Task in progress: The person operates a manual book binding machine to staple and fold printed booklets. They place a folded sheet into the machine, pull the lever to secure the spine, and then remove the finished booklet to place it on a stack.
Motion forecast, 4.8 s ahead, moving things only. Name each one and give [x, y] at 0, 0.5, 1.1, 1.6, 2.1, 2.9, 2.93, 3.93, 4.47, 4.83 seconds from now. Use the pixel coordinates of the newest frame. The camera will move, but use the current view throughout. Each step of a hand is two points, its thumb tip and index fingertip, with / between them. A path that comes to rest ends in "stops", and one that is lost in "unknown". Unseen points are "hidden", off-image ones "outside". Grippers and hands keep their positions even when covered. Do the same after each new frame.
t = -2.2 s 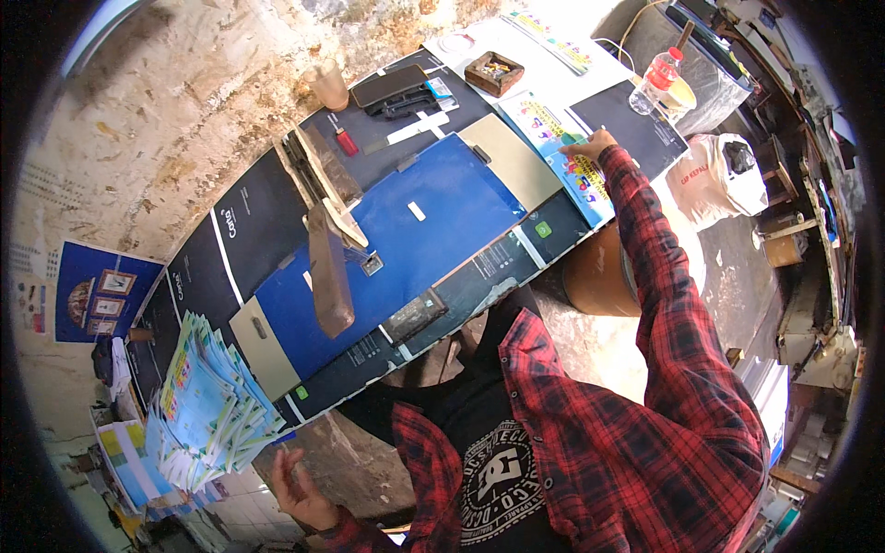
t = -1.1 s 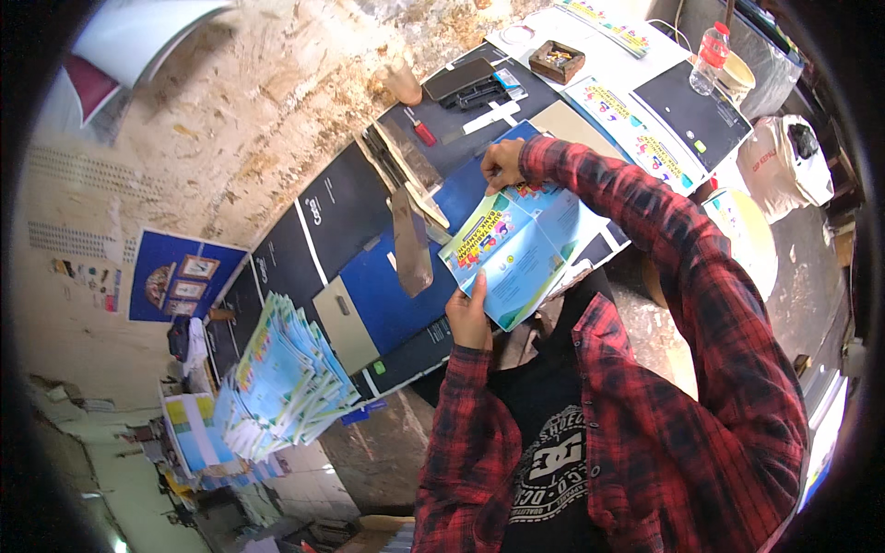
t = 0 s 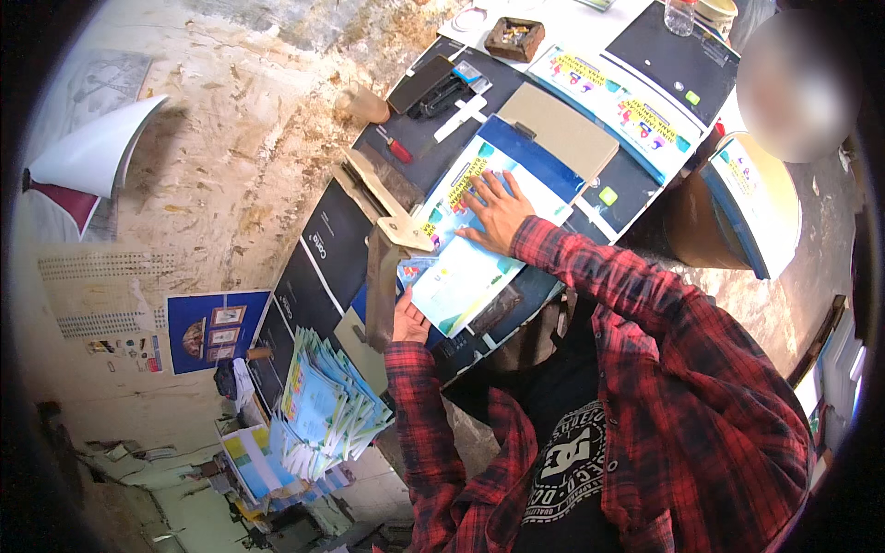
light blue printed booklet: [477, 238] [482, 231] [489, 226] [486, 232] [491, 222] [491, 219] [489, 220] [494, 251] [481, 241] [490, 224]
heavy-duty stapler's long dark lever: [380, 288] [380, 288] [380, 288] [380, 288] [380, 288] [380, 288] [380, 288] [381, 283] [405, 269] [405, 269]
left hand: [408, 288]/[417, 284] [416, 280]/[425, 275] [420, 278]/[429, 277] [412, 286]/[420, 282] [421, 276]/[431, 272] [426, 273]/[421, 269] [423, 278]/[411, 273] [471, 279]/[446, 267] [468, 281]/[442, 266] [468, 280]/[447, 258]
right hand: [463, 230]/[470, 190] [467, 226]/[476, 180] [471, 223]/[475, 173] [469, 225]/[472, 183] [470, 224]/[470, 182] [457, 241]/[449, 199] [457, 241]/[449, 200] [370, 314]/[373, 231] [394, 256]/[407, 199] [538, 172]/[537, 117]

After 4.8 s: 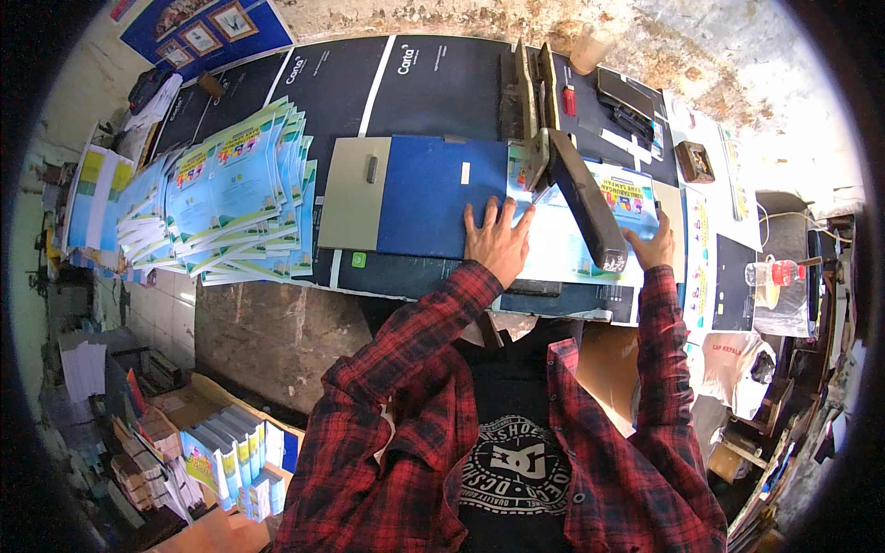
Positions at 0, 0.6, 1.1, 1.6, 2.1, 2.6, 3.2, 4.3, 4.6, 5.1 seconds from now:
light blue printed booklet: [570, 221] [551, 213] [542, 215] [551, 217] [486, 208] [500, 211] [500, 218] [507, 207] [512, 202] [513, 197]
heavy-duty stapler's long dark lever: [586, 202] [586, 202] [563, 202] [588, 202] [588, 202] [588, 202] [572, 209] stops
left hand: [523, 237]/[532, 205] [488, 230]/[494, 201] [487, 226]/[493, 198] [492, 204]/[471, 194] [400, 188]/[398, 194] [489, 233]/[477, 187] [508, 246]/[488, 205] [494, 211]/[486, 187] [443, 246]/[441, 226] [490, 42]/[489, 31]
right hand: [622, 232]/[659, 210] [596, 133]/[624, 91] [508, 249]/[539, 178] [586, 246]/[621, 216] [514, 240]/[544, 193] [537, 240]/[557, 193] [511, 188]/[547, 117] [683, 129]/[689, 127] [659, 161]/[657, 157] [658, 172]/[660, 164]

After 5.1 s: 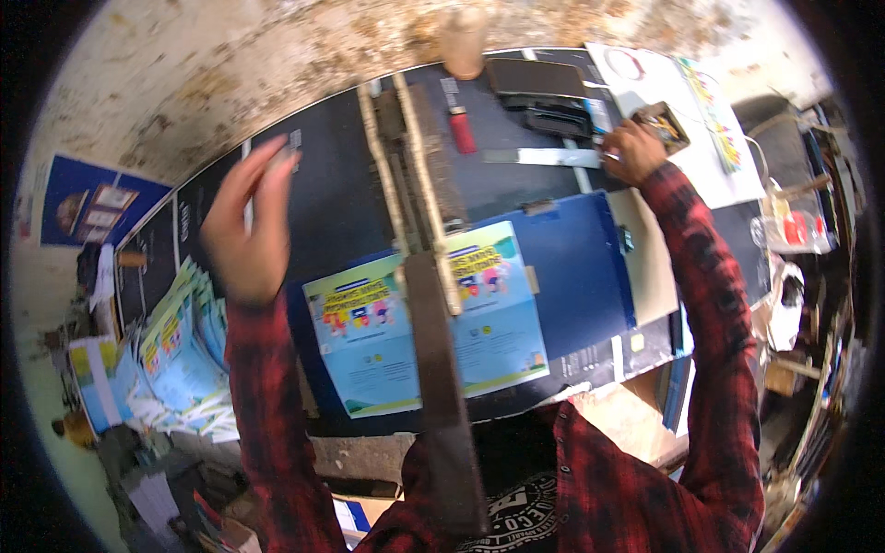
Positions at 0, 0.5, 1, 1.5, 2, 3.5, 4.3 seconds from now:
strip of staples: [606, 149] [609, 125] [407, 202] [403, 196] [407, 196] hidden hidden
metal staple pusher rod: hidden [409, 155] [388, 106] [395, 106] [396, 110] [405, 129] [402, 123]
left hand: [279, 170]/[277, 145] [395, 141]/[387, 138] [363, 59]/[368, 62] [374, 54]/[367, 60] [379, 48]/[373, 44] [386, 70]/[373, 58] [396, 106]/[386, 109]
right hand: [608, 157]/[608, 146] [611, 136]/[609, 115] [427, 200]/[424, 188] [421, 200]/[408, 191] [426, 202]/[417, 190] [477, 171]/[475, 141] [594, 304]/[596, 287]

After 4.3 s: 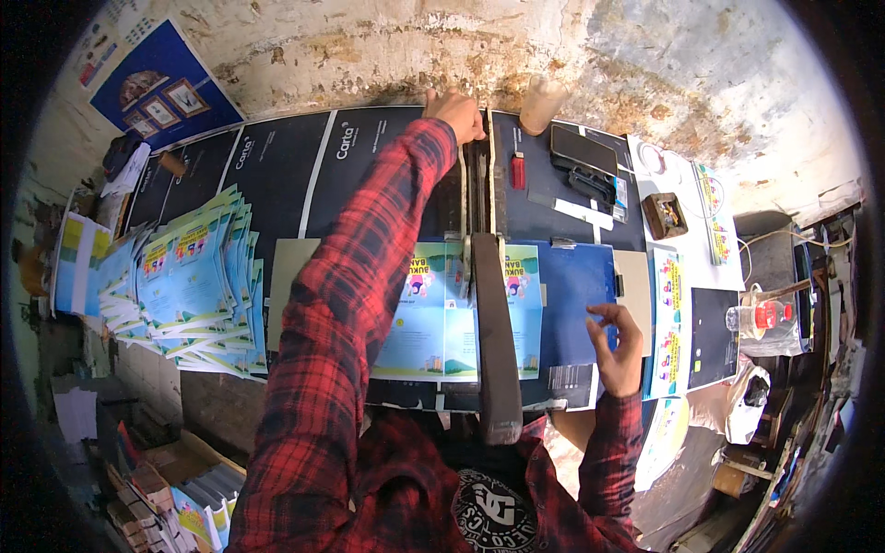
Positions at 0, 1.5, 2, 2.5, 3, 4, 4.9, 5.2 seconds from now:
heavy-duty stapler's long dark lever: [496, 339] [496, 339] [495, 314] [498, 324] stops
metal staple pusher rod: [480, 149] [476, 148] [483, 131] [478, 148] [469, 155] [472, 164] [474, 157] [473, 128]
left hand: [481, 134]/[472, 133] [473, 125]/[466, 128] [482, 96]/[477, 95] [472, 78]/[468, 88] [488, 106]/[485, 100] [486, 135]/[488, 125] [475, 143]/[476, 132] [463, 61]/[460, 56]
right hand: [592, 323]/[596, 312] [558, 339]/[564, 319] [570, 486]/[505, 396] [567, 348]/[567, 351] [566, 329]/[571, 339] [560, 327]/[570, 334] [559, 325]/[568, 336] [576, 259]/[580, 253]

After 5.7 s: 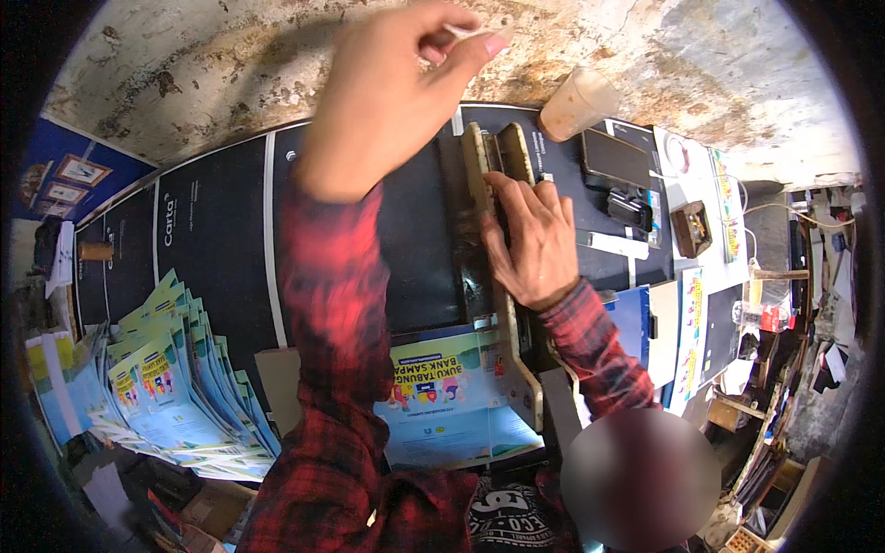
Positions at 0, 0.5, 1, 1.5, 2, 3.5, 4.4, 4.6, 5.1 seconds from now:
light blue printed booklet: [491, 394] [491, 394] [491, 394] [491, 394] [468, 374] [476, 381] [478, 383] [476, 385] [436, 412]
heavy-duty stapler's long dark lever: [563, 401] [563, 401] [563, 401] [563, 401] [563, 401] [573, 521] [583, 469] stops
left hand: [502, 29]/[480, 23] [514, 81]/[506, 127] [511, 81]/[505, 124] [161, 525]/[128, 432] [503, 396]/[477, 370] [494, 413]/[457, 391] [496, 411]/[465, 390] [489, 414]/[457, 394] [460, 446]/[435, 430]
right hand: [492, 217]/[495, 180] [485, 219]/[501, 180] [473, 221]/[496, 163] [614, 239]/[637, 207] [558, 351]/[593, 314] [561, 521]/[592, 485] [678, 450]/[631, 378] [613, 370]/[619, 336] [555, 389]/[571, 357]

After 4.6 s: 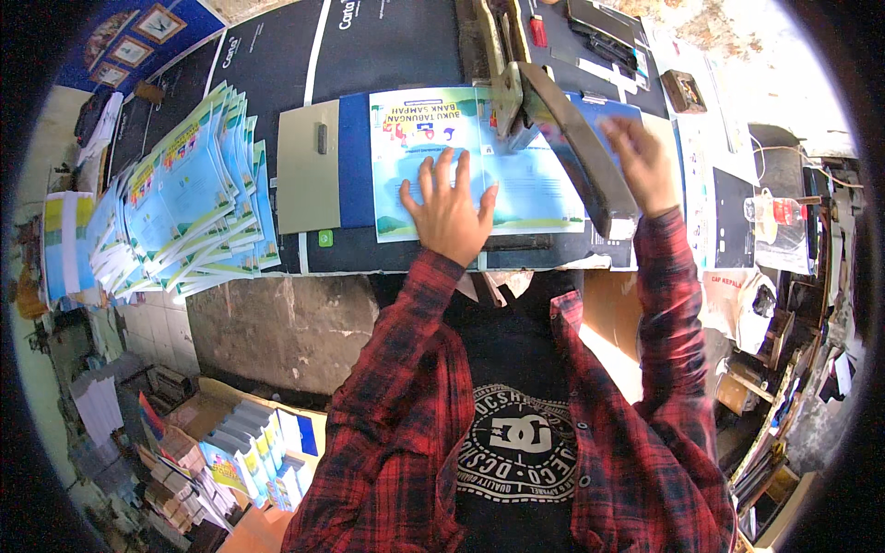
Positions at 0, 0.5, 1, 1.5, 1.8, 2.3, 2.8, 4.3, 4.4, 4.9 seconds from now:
light blue printed booklet: [478, 163] [435, 165] [434, 160] [434, 160] [434, 160] [434, 160] [428, 163] [429, 155] [428, 152] [428, 147]
metal staple pusher rod: hidden hidden [505, 15] outside stops
left hand: [488, 185]/[457, 151] [450, 136]/[429, 104] [501, 3]/outside outside outside [467, 151]/[494, 151] [474, 138]/[500, 138] [495, 169]/[510, 160] [495, 171]/[510, 160] [503, 168]/[506, 157]
right hand: [605, 129]/[612, 122] [557, 180]/[571, 151] [637, 184]/[638, 166] [554, 57]/[533, 48] [520, 64]/[481, 51] [557, 5]/[534, 21] [755, 216]/[718, 191] [514, 99]/[428, 91] [508, 98]/[429, 89] outside

